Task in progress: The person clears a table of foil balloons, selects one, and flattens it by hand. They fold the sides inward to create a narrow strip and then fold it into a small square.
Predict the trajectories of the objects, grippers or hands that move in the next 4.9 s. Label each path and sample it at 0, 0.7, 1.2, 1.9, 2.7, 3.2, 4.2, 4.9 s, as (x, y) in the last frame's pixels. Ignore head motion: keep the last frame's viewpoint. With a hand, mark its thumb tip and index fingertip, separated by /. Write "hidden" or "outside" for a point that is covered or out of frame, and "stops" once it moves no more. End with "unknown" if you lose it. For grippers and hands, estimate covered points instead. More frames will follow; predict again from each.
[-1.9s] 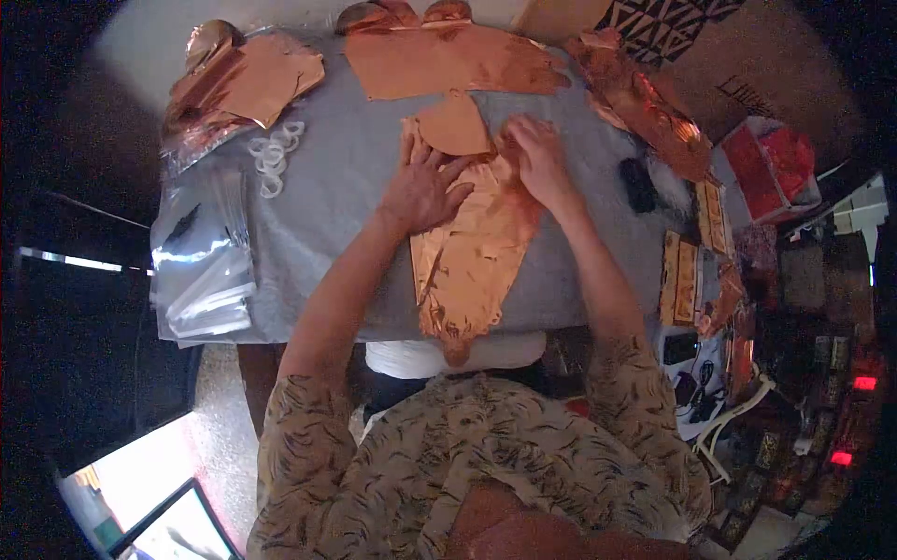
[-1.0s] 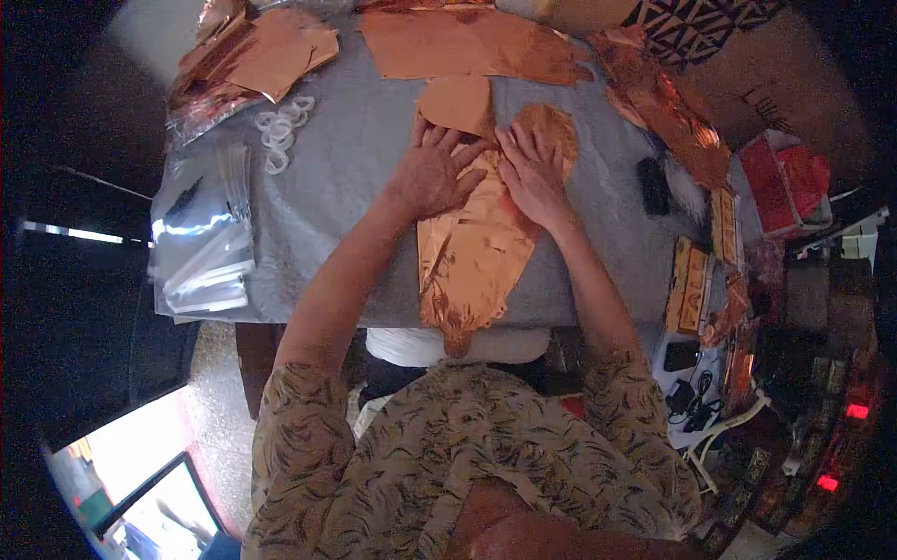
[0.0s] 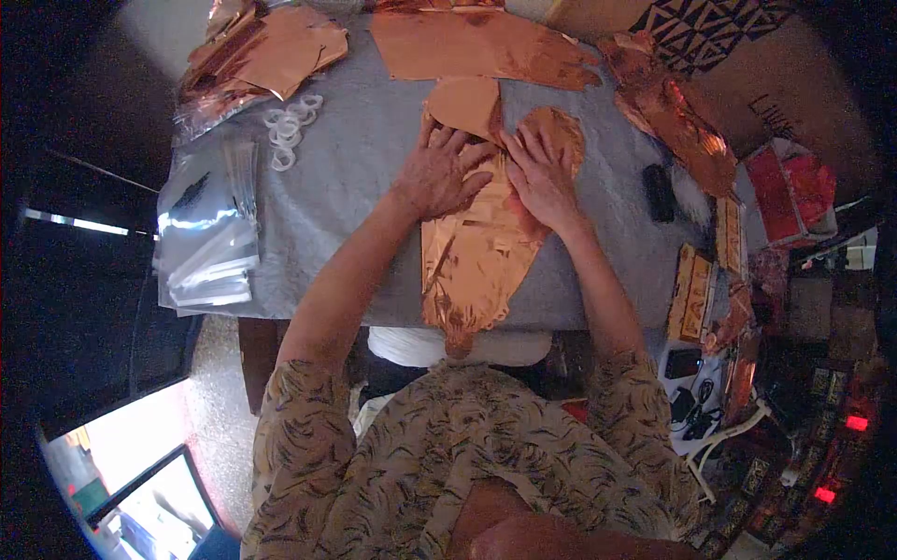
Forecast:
left hand: (488, 176)/(491, 147) (490, 178)/(486, 145) (487, 172)/(484, 137) (492, 176)/(500, 144) (484, 172)/(493, 146) (481, 170)/(490, 142) (484, 170)/(487, 138) (468, 195)/(458, 139)
right hand: (509, 166)/(505, 133) (510, 169)/(505, 136) (505, 166)/(503, 136) (505, 166)/(507, 136) (499, 106)/(502, 82) (505, 135)/(505, 98) (498, 146)/(496, 111) (495, 150)/(494, 112)

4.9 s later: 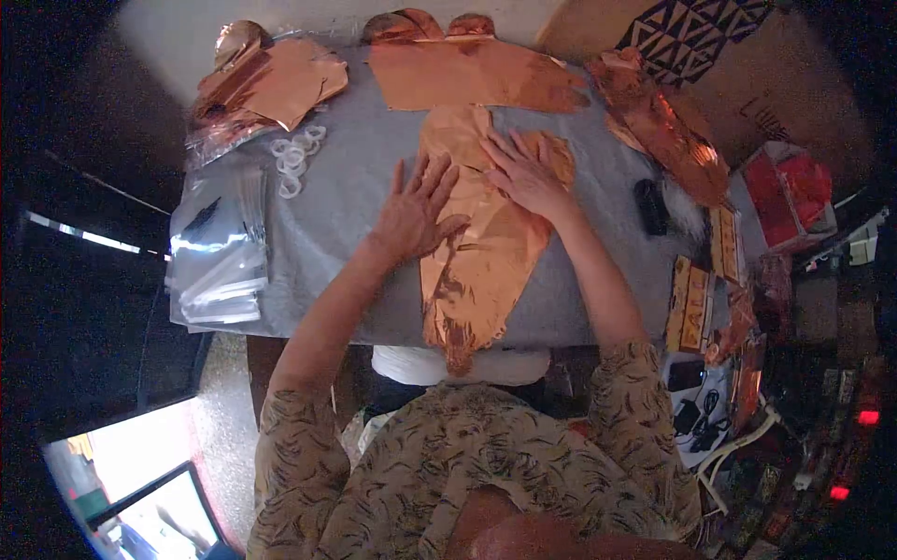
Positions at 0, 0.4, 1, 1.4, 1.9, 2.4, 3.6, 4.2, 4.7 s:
copper foil balloon: (486, 231) (486, 234) (483, 240) (482, 239) (480, 242) (480, 240) (468, 242) (461, 234) (462, 234)
left hand: (462, 219)/(451, 166) (479, 204)/(474, 157) unknown
right hand: (487, 175)/(485, 139) (490, 175)/(485, 141) (488, 138)/(486, 111) (550, 172)/(564, 167) (542, 177)/(552, 186) (544, 197)/(547, 174) (523, 217)/(530, 193) (475, 219)/(491, 186) (475, 210)/(491, 180)

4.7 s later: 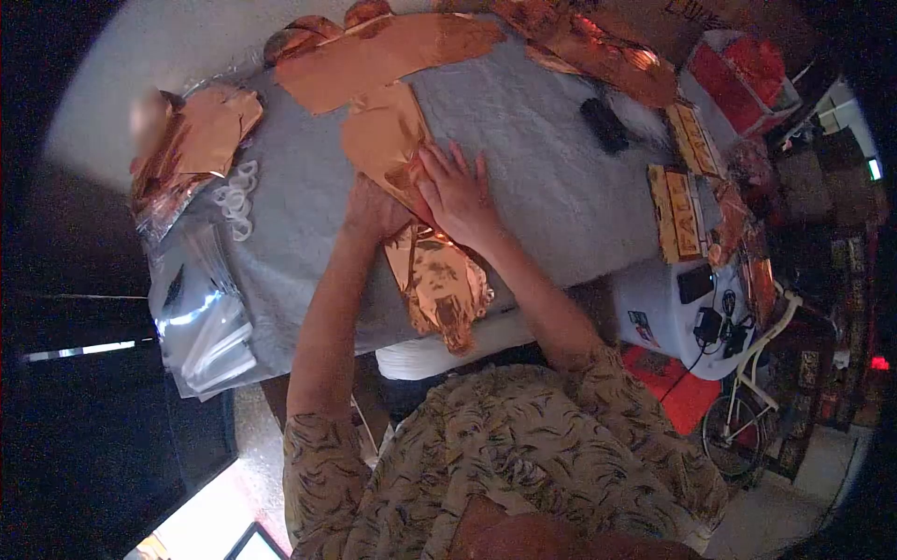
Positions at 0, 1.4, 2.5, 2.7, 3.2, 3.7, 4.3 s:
left hand: (421, 188)/(421, 154) (419, 135)/(412, 126) (431, 142)/(412, 124) (432, 141)/(417, 114) (431, 141)/(410, 96) (377, 88)/(379, 72) (430, 136)/(415, 95)
right hand: (421, 184)/(428, 150) (415, 185)/(417, 151) (401, 214)/(428, 161) (396, 217)/(418, 165) (393, 221)/(405, 171) stops

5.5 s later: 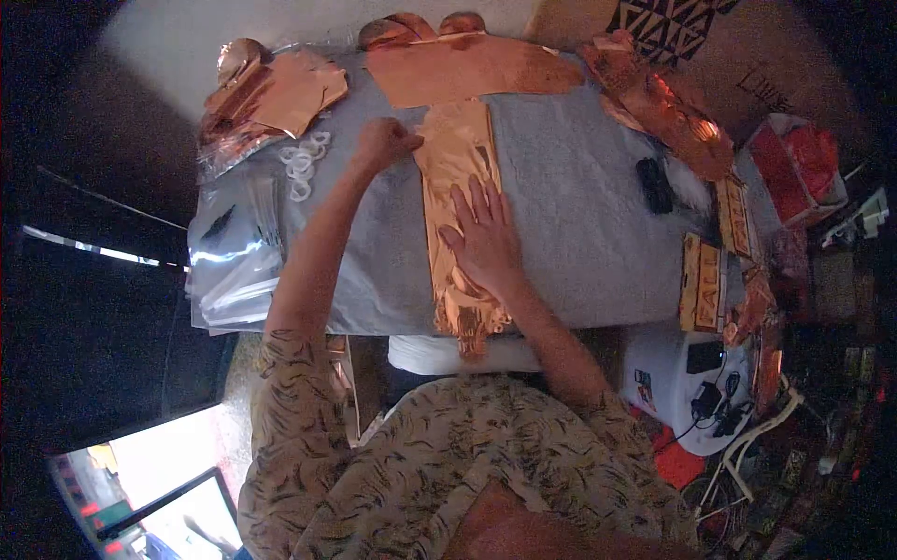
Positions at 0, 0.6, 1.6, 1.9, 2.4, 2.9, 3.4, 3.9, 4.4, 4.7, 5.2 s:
left hand: (419, 142)/(401, 142) (422, 132)/(417, 138) (435, 122)/(428, 121) (471, 141)/(479, 124) (494, 162)/(493, 129) (490, 158)/(492, 128) (488, 156)/(492, 125) (425, 248)/(446, 229) (430, 255)/(459, 233) (413, 262)/(440, 238) (429, 256)/(451, 244)
right hand: (445, 230)/(458, 187) (450, 222)/(468, 178) (452, 226)/(455, 188) (450, 226)/(455, 189) (449, 226)/(454, 190) (449, 227)/(458, 192) (460, 237)/(451, 205) (461, 240)/(454, 203) (472, 223)/(454, 193) (476, 229)/(452, 203) (476, 231)/(455, 203)

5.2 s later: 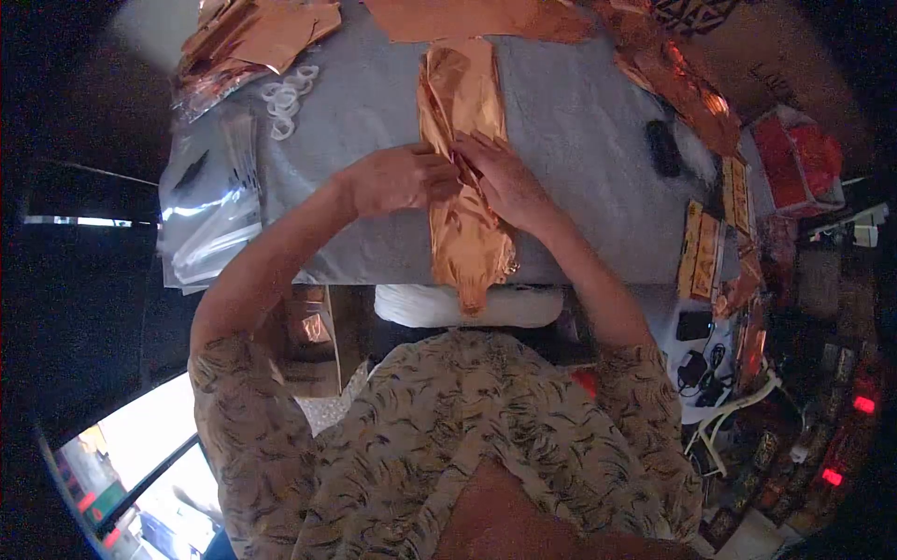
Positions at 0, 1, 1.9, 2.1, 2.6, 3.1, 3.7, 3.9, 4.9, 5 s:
copper foil balloon: (465, 174) (464, 124) (463, 113) (462, 113) (466, 113) (463, 126) (460, 132) stops
left hand: (426, 198)/(450, 185) (448, 184)/(454, 169) (445, 121)/(440, 139) (443, 114)/(446, 135) (435, 159)/(431, 151) (427, 156)/(418, 154) (425, 165)/(417, 162) (428, 161)/(417, 163) (424, 171)/(419, 162) (425, 170)/(418, 163)
right hand: (478, 173)/(456, 141) (517, 175)/(503, 158) (497, 165)/(501, 158) (493, 172)/(500, 165) (491, 170)/(506, 170) (492, 181)/(503, 176) (494, 170)/(506, 173) (494, 166)/(507, 169) (498, 176)/(508, 173) (499, 175)/(508, 172)

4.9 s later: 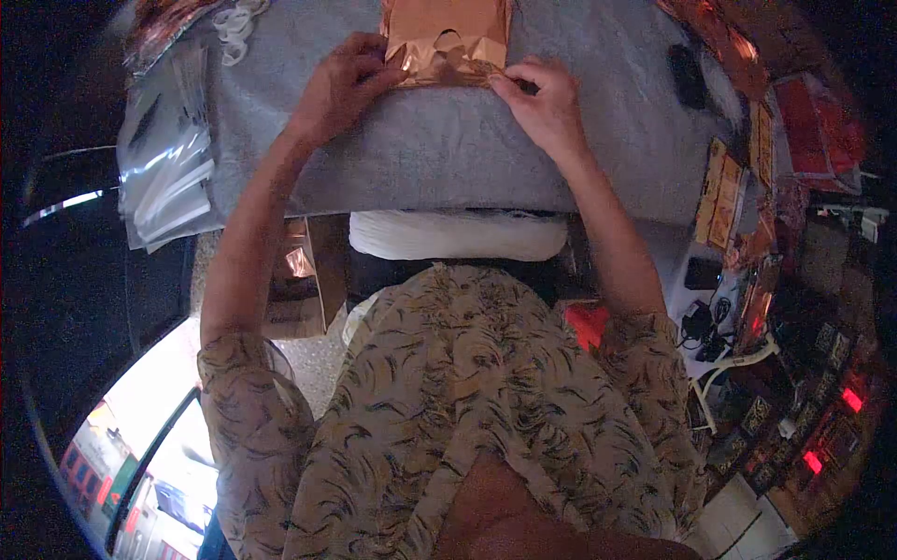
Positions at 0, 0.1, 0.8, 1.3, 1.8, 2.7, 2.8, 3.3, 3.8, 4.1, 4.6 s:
copper foil balloon: (444, 36) (446, 36) (447, 23) (437, 18) (438, 19) (453, 23) (451, 21) (448, 20) (449, 16) (449, 5) (445, 61)
left hand: (398, 75)/(393, 66) (399, 74)/(392, 68) (402, 73)/(388, 74) (397, 77)/(383, 77) (393, 78)/(381, 73) (433, 73)/(423, 21) (433, 73)/(422, 21) (434, 75)/(419, 21) (437, 79)/(409, 14) (434, 69)/(387, 0) (372, 60)/(383, 36)
right hand: (493, 80)/(506, 78) (493, 79)/(505, 78) (491, 62)/(504, 66) (453, 36)/outside (438, 44)/(455, 1) outside outside (476, 11)/(505, 13) (479, 8)/(493, 10) outside/(479, 0) (499, 112)/(494, 95)

